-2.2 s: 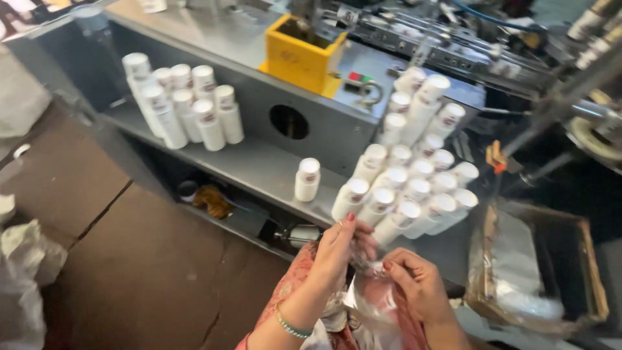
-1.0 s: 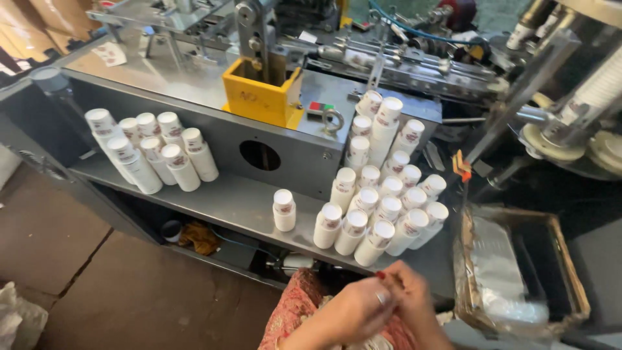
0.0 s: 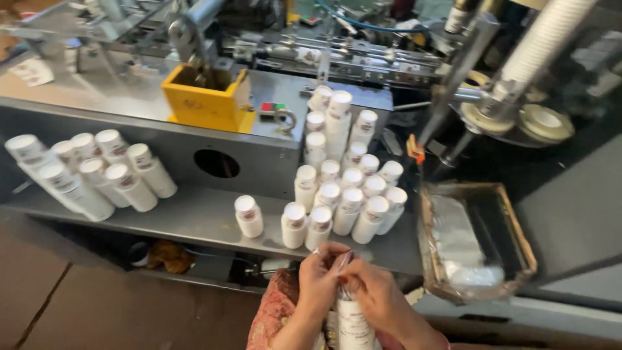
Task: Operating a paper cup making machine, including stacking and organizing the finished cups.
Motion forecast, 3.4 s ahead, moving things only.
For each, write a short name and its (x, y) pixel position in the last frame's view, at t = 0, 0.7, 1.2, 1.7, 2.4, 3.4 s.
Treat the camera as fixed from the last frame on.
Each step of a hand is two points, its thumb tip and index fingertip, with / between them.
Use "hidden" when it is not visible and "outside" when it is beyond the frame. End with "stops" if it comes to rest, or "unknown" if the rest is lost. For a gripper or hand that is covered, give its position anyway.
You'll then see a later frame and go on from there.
clear plastic sleeve: (353, 311) outside hidden hidden hidden hidden
stack of paper cups: (355, 321) outside hidden hidden hidden hidden
clear plastic sleeve: hidden hidden (453, 223) (403, 307) (394, 327) (382, 310)
left hand: (346, 257)/(348, 257) (361, 276)/(361, 278) (350, 273)/(352, 278) (394, 272)/(383, 277) (334, 340)/(338, 325) (359, 272)/(364, 268)
right hand: (352, 273)/(350, 268) (495, 311)/(491, 303) (455, 234)/(454, 228) (420, 299)/(424, 297) (414, 307)/(415, 303) (404, 279)/(398, 278)

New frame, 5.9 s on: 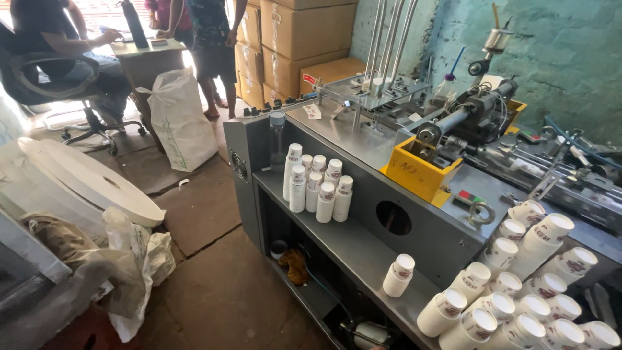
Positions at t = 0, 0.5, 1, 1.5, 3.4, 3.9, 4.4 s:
clear plastic sleeve: hidden hidden outside outside hidden hidden (417, 298)

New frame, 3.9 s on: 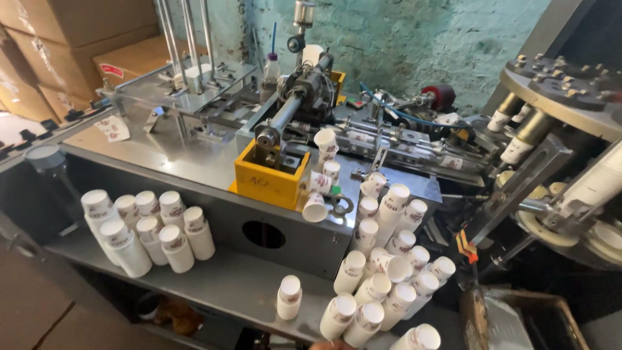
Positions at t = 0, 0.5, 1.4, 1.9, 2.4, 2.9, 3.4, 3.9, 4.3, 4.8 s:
clear plastic sleeve: hidden (287, 348) hidden hidden hidden hidden hidden hidden (311, 277) (244, 302)
long stack of nested paper cups: (595, 185) (503, 233) (329, 325) (381, 270) (456, 336) (441, 314) stops
printed paper cup: (315, 208) (315, 208) (315, 208) (315, 208) (315, 208) (315, 208) (312, 204) (309, 205) (312, 218) (297, 242)
few nested printed paper cups: (326, 143) (326, 143) (326, 143) (326, 143) (326, 143) (326, 143) (326, 156) (350, 160) (337, 199) (307, 236)

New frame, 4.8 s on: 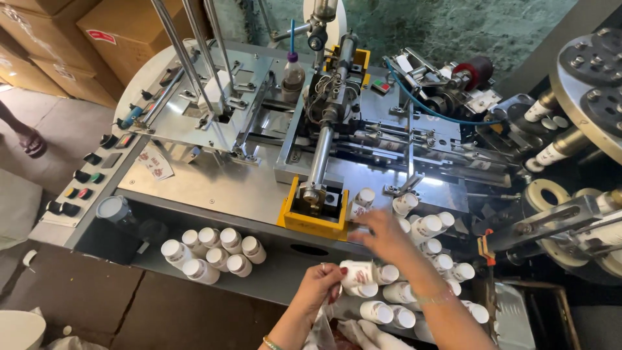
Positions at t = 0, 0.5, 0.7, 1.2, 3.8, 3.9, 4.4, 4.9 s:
clear plastic sleeve: (321, 331) (319, 333) (317, 335) (305, 341) hidden (344, 279) (290, 309) hidden
printed paper cup: (354, 273) (339, 269) (347, 275) (335, 297) hidden hidden hidden hidden
few nested printed paper cups: (364, 273) (346, 268) (352, 276) hidden hidden hidden hidden hidden
printed paper cup: (359, 211) (353, 267) (359, 278) hidden hidden hidden hidden hidden
long stack of nested paper cups: (601, 239) hidden hidden hidden outside (608, 161) (371, 298) (329, 287)
left hand: (344, 269)/(341, 278) (329, 265)/(329, 276) (335, 274)/(338, 285) (320, 301)/(318, 305) unknown
right hand: (355, 245)/(356, 228) (357, 281)/(350, 254) (351, 292)/(346, 263) (340, 306)/(338, 287) outside (593, 288)/(613, 249) (438, 345)/(435, 310) (306, 284)/(320, 256)

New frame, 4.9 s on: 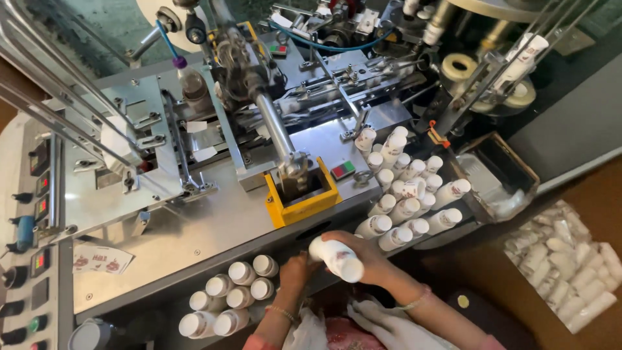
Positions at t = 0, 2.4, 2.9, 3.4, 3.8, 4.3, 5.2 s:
short stack of paper cups: (523, 58) (502, 61) outside (436, 170) (364, 274) (350, 262) (324, 260)
stack of paper cups: (231, 322) (231, 322) (231, 322) (231, 322) (231, 322) (237, 320) (265, 288)
right hand: (328, 273)/(323, 242) (508, 66)/(509, 59) (536, 12)/outside unknown

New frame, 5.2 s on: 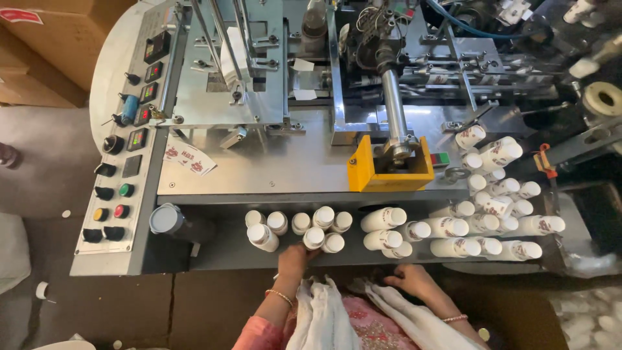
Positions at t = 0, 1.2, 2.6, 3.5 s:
clear plastic sleeve: hidden (280, 272) outside outside
tall stack of paper cups: (262, 237) (277, 236) (295, 232) (295, 232)
left hand: (321, 251)/(303, 251) (266, 227)/(266, 228) (505, 347)/(501, 342) outside
right hand: (387, 281)/(400, 278) (367, 285)/(372, 288) outside (571, 349)/outside

